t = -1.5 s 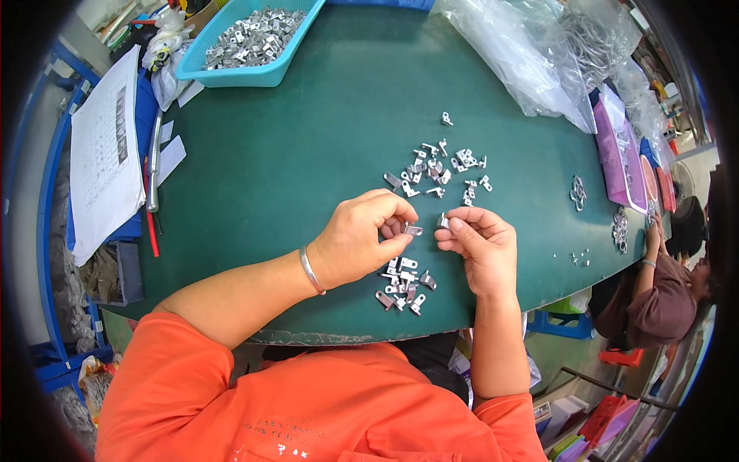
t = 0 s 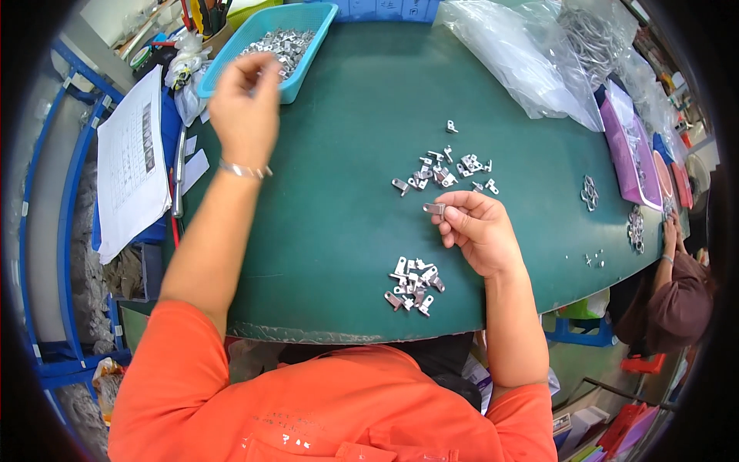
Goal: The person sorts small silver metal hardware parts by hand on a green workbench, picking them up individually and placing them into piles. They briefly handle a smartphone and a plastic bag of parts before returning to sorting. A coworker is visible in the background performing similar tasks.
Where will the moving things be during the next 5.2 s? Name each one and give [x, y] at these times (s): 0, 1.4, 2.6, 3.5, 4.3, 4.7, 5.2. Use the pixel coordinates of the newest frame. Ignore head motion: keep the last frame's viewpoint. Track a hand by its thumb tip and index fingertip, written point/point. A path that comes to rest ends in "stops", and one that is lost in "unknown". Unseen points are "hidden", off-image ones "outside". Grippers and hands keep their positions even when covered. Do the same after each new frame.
small silver bracket: hidden hidden hidden hidden [418, 168] [430, 176] [440, 194]
small silver bracket: hidden hidden hidden [445, 190] [447, 210] hidden hidden
small silver bracket: hidden hidden hidden hidden [433, 184] [441, 190] [452, 198]
left hand: [274, 67]/[269, 61] [417, 201]/[423, 189] [421, 174]/[421, 165] [428, 193]/[441, 174] [416, 175]/[419, 163] [424, 174]/[425, 159] [430, 202]/[437, 183]
right hand: [446, 211]/[437, 199] [470, 197]/[470, 188] [460, 193]/[461, 183] [458, 195]/[455, 184] [457, 214]/[451, 213] [445, 194]/[446, 183] [461, 202]/[461, 180]

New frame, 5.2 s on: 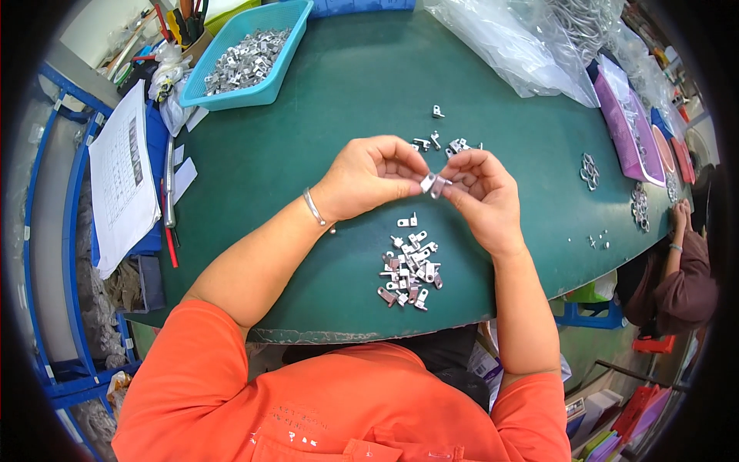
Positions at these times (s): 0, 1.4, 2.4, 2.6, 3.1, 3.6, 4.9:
small silver bracket: hidden hidden [471, 172] [456, 184] [451, 212] hidden hidden
left hand: [417, 191]/[423, 171] [409, 219]/[425, 201] [413, 175]/[416, 170] [415, 179]/[420, 170] [418, 202]/[426, 181] [416, 189]/[423, 157] [282, 79]/[278, 58]
right hand: [450, 190]/[448, 166] [463, 216]/[454, 198] [473, 180]/[472, 169] [460, 192]/[457, 177] [458, 228]/[449, 208] [450, 182]/[453, 178] [463, 179]/[457, 172]

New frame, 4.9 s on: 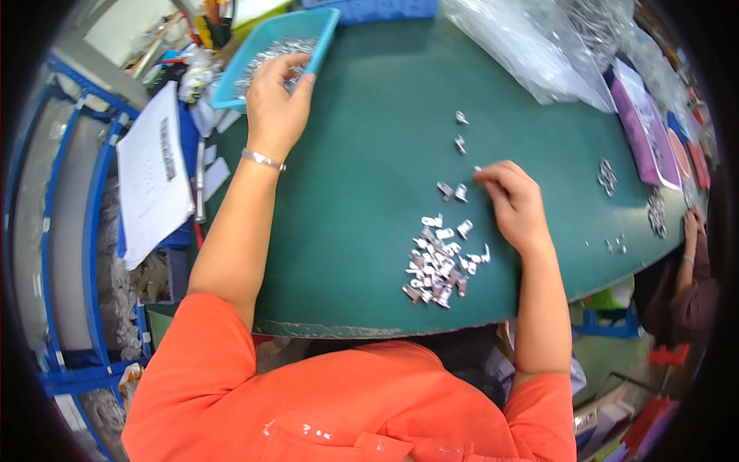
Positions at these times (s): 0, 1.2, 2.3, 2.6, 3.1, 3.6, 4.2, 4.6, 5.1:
bunch of small silver brackets: [436, 267] [436, 267] [436, 267] [436, 267] [436, 267] [436, 267] [427, 265] [459, 229] [490, 237]
small silver bracket: [461, 193] [476, 191] hidden hidden hidden hidden hidden hidden hidden
small silver bracket: hidden hidden [456, 175] [441, 176] [447, 177] [466, 208] hidden hidden hidden
small silver bracket: [461, 118] [461, 118] [461, 118] [461, 118] [460, 137] [484, 207] hidden hidden hidden
left hand: [315, 85]/[310, 65] [443, 199]/[447, 188] [458, 182]/[460, 160] [443, 181]/[446, 170] [440, 181]/[441, 146] [453, 214]/[462, 175] [419, 269]/[422, 230] [410, 240]/[413, 207] [450, 277]/[454, 194]
right hand: [487, 184]/[481, 177] [486, 189]/[480, 192] [501, 179]/[493, 163] [485, 192]/[475, 185] [473, 143]/[465, 138] [496, 213]/[490, 202] [411, 281]/[427, 214] [460, 223]/[460, 206] [481, 244]/[489, 200]

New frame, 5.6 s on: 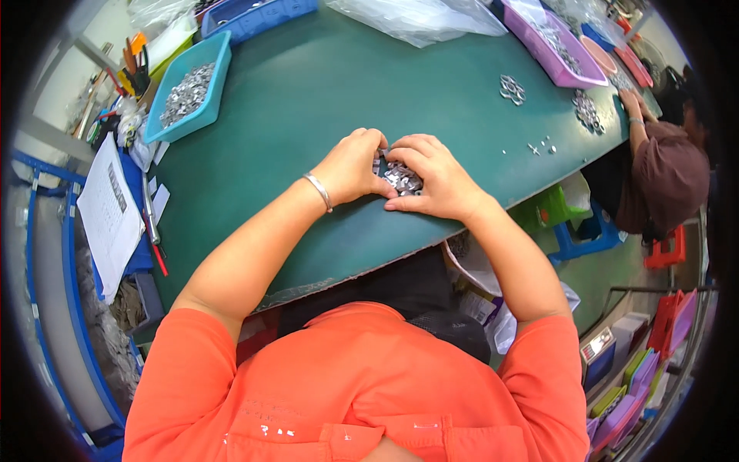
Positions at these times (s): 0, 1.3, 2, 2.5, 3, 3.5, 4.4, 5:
black smartphone: hidden hidden [107, 245] [120, 234] [87, 273] [109, 322] [142, 258] [168, 239]
stack of printed paper sheets: [110, 215] [110, 215] [78, 201] [80, 189] [86, 186] [99, 218] [114, 251] [114, 251]
left hand: [391, 193]/[384, 148] [208, 269]/[206, 268] [112, 253]/[108, 253] [115, 237]/[104, 244] [83, 292]/[84, 272] [89, 341]/[85, 294] [115, 255]/[140, 222] [136, 234]/[161, 202]
right hand: [395, 206]/[395, 157] [292, 201]/[271, 185] [79, 201]/[90, 193] [81, 188]/[90, 179] [85, 186]/[94, 177] [109, 240]/[111, 232] [253, 191]/[249, 187] [319, 208]/[316, 205]

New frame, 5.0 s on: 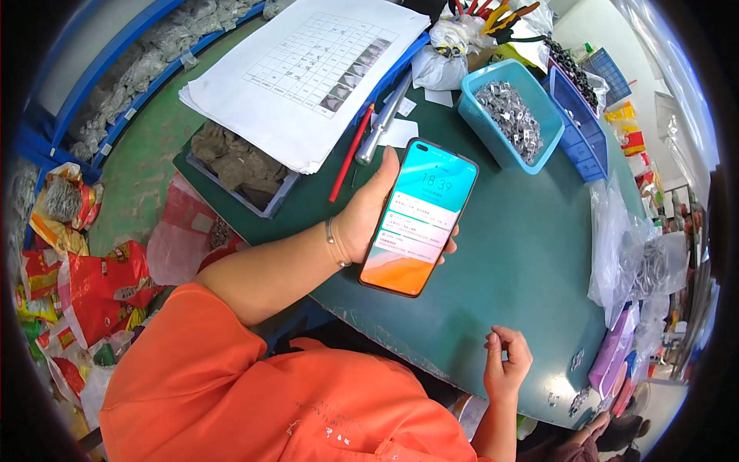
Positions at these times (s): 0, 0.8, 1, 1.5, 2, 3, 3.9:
black smartphone: [419, 217] [418, 216] [418, 214] [401, 220] [255, 200] [323, 70] hidden
stack of printed paper sheets: [306, 75] [306, 75] [306, 75] [306, 75] [301, 52] outside [388, 62]
left hand: [387, 144]/[461, 191] [387, 139]/[461, 187] [386, 138]/[461, 186] [360, 139]/[446, 186] [189, 141]/[293, 141] [306, 26]/[325, 35] [261, 69]/[254, 32]
right hand: [493, 334]/[494, 331] [451, 310]/[452, 303] [456, 299]/[455, 289] [496, 193]/[502, 167] [331, 124]/[326, 101] outside [514, 355]/[527, 344]

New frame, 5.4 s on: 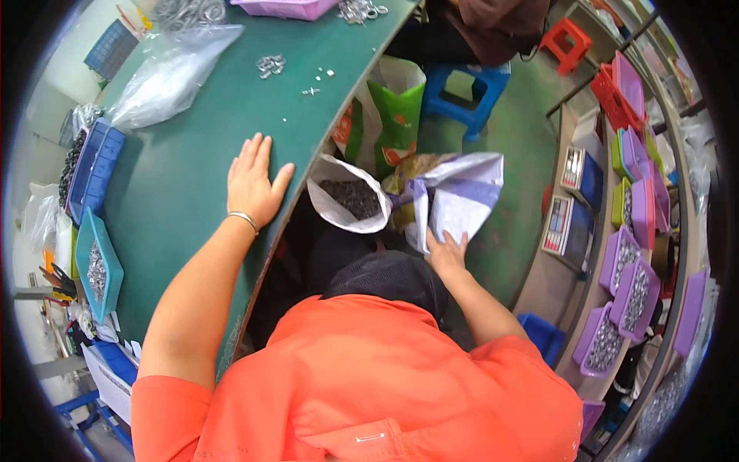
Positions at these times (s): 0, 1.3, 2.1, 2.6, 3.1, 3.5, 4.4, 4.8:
right hand: [431, 257]/[427, 230] [389, 265]/[398, 248] [415, 271]/[414, 280] [444, 238]/[441, 251] [416, 218]/[421, 203] [407, 213]/[421, 205] [503, 227]/[501, 227] [532, 385]/[530, 382]

